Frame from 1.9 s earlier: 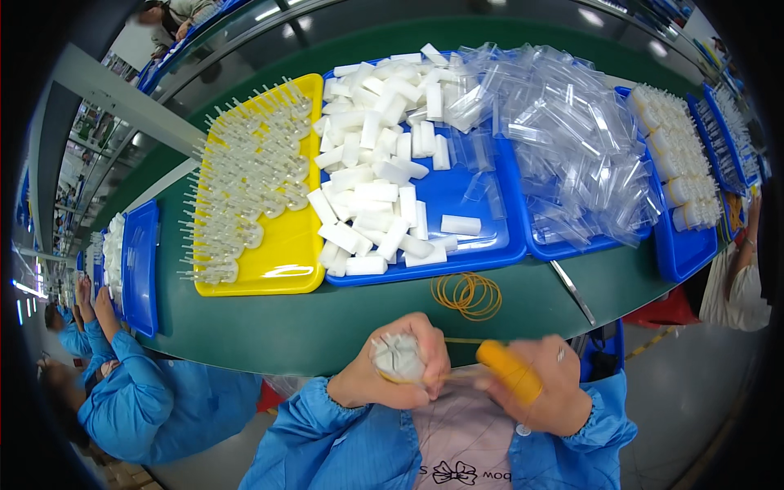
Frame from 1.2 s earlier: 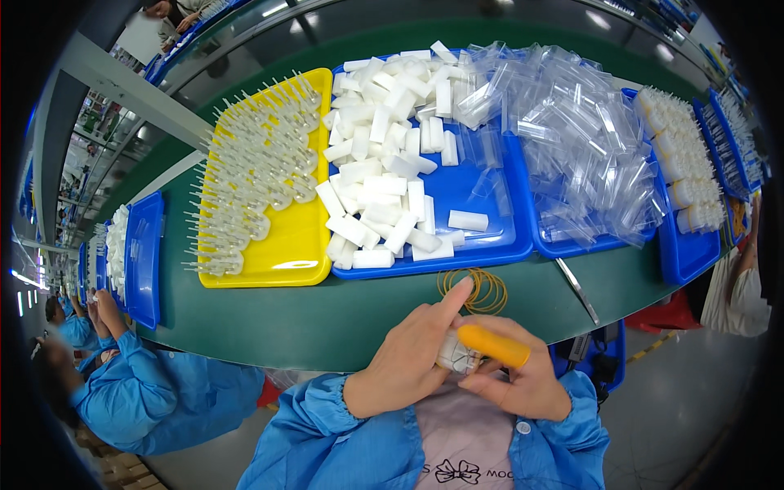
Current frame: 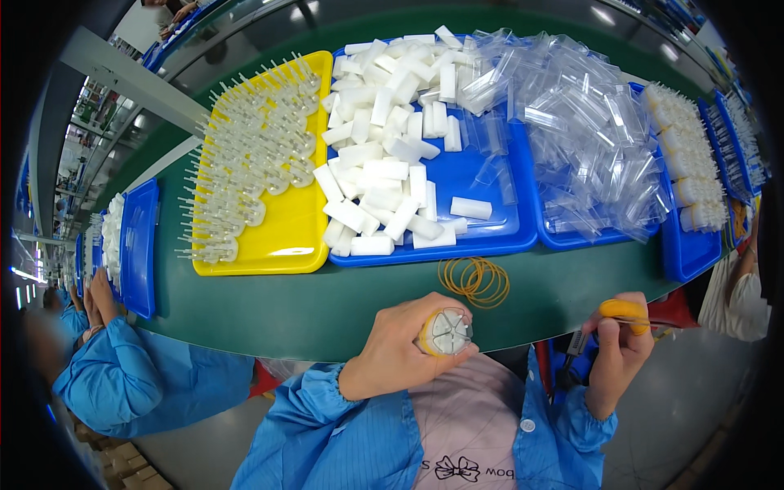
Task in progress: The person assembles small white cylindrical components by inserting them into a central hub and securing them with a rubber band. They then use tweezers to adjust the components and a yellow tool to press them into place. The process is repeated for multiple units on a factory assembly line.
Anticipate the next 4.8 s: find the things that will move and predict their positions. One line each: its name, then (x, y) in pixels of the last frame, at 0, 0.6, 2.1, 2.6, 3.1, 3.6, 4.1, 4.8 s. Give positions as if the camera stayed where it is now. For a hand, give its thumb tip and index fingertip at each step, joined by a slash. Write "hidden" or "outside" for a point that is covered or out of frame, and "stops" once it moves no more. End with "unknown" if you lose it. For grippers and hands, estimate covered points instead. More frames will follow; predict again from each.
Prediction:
rubber-banded white cylindrical assembly: (445, 333) (469, 340) (459, 342) (453, 351) (453, 353) (452, 350) (453, 353) (462, 358)
metal tweezers: (622, 322) (568, 332) (556, 322) (563, 316) (559, 308) (556, 303) (559, 318) (567, 313)
left hand: (472, 350)/(467, 314) (481, 351)/(487, 313) (483, 365)/(489, 322) (470, 393)/(475, 314) (451, 354)/(479, 324) (438, 329)/(481, 325) (441, 319)/(488, 347) (463, 348)/(493, 337)
right hand: (594, 319)/(605, 304) (535, 338)/(529, 331) (527, 332)/(518, 324) (536, 331)/(523, 323) (527, 321)/(516, 318) (531, 316)/(519, 305) (513, 328)/(504, 318) (543, 321)/(531, 312)

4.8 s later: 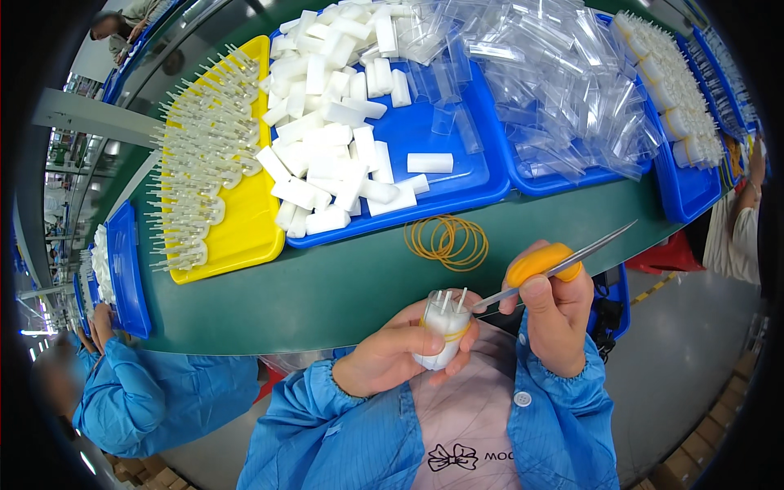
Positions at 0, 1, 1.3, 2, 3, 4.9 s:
rubber-banded white cylindrical assembly: (442, 332) (447, 329) (453, 333) (451, 335) (461, 307) (457, 320)
metal tweezers: (554, 269) (543, 262) (545, 261) (526, 264) (576, 216) (576, 216)
left hand: (438, 322)/(476, 303) (419, 301)/(481, 310) (437, 331)/(485, 309) (413, 324)/(483, 317) (443, 310)/(476, 267) (442, 329)/(478, 278)
right hand: (528, 280)/(513, 272) (521, 274)/(506, 265) (523, 275)/(508, 266) (504, 286)/(490, 279) (462, 346)/(477, 266) (454, 360)/(469, 282)

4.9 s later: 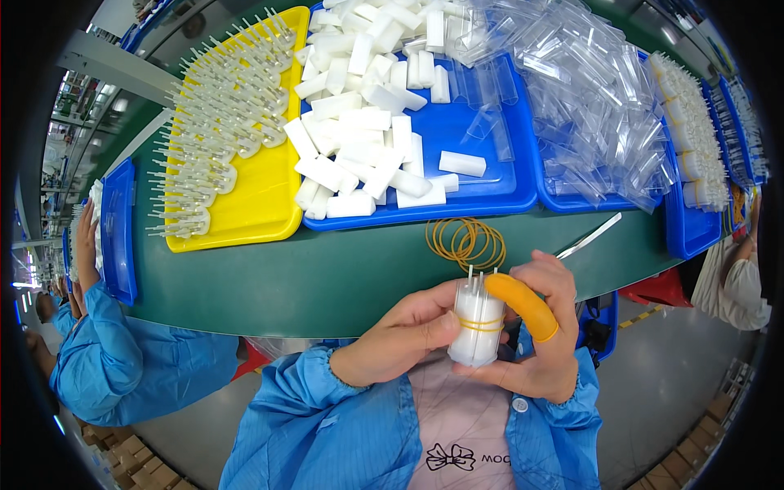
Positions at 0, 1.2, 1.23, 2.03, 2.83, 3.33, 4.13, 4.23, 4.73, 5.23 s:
rubber-banded white cylindrical assembly: (478, 323) (473, 322) (474, 323) (479, 320) (699, 219) (706, 197) stops
white hub with pins: (271, 132) (271, 132) (271, 132) (271, 132) (271, 132) (271, 132) (271, 132) (270, 131) (286, 242) (460, 319)
white wedge piece: (462, 164) (462, 164) (462, 164) (462, 164) (462, 164) (462, 164) (487, 191) (487, 249) (524, 323) (531, 265)
left hand: (464, 331)/(493, 284) (458, 323)/(486, 275) (459, 320)/(488, 276) (467, 350)/(489, 284) (431, 306)/(430, 283) (336, 274)/(325, 255) (275, 184)/(268, 166) (277, 162)/(270, 146) (287, 263)/(270, 224) (429, 343)/(441, 318)
right hand: (463, 362)/(491, 286) (457, 356)/(489, 283) (456, 358)/(488, 284) (504, 380)/(518, 251) (697, 222)/(711, 216) (679, 221)/(699, 207) (501, 206)/(482, 168) (500, 265)/(489, 228) (539, 322)/(536, 294) (550, 256)/(548, 232)

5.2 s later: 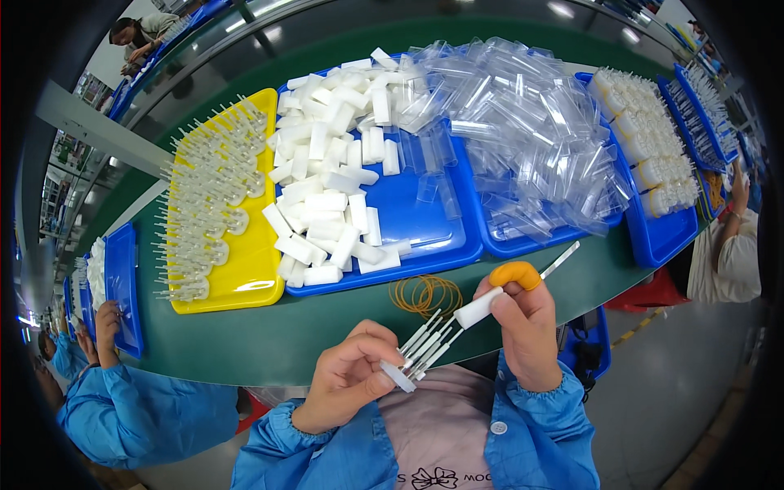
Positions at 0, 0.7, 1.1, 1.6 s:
white hub with pins: (414, 361) (408, 363) (378, 341) (350, 331)
white wedge piece: (478, 309) (425, 378) (394, 333) (366, 322)
left hand: (392, 382)/(400, 362) (406, 389)/(399, 356) (372, 365)/(367, 340) (344, 350)/(336, 325)
right hand: (495, 299)/(493, 278) (443, 369)/(440, 345) (410, 258)/(409, 229) (394, 271)/(395, 249)

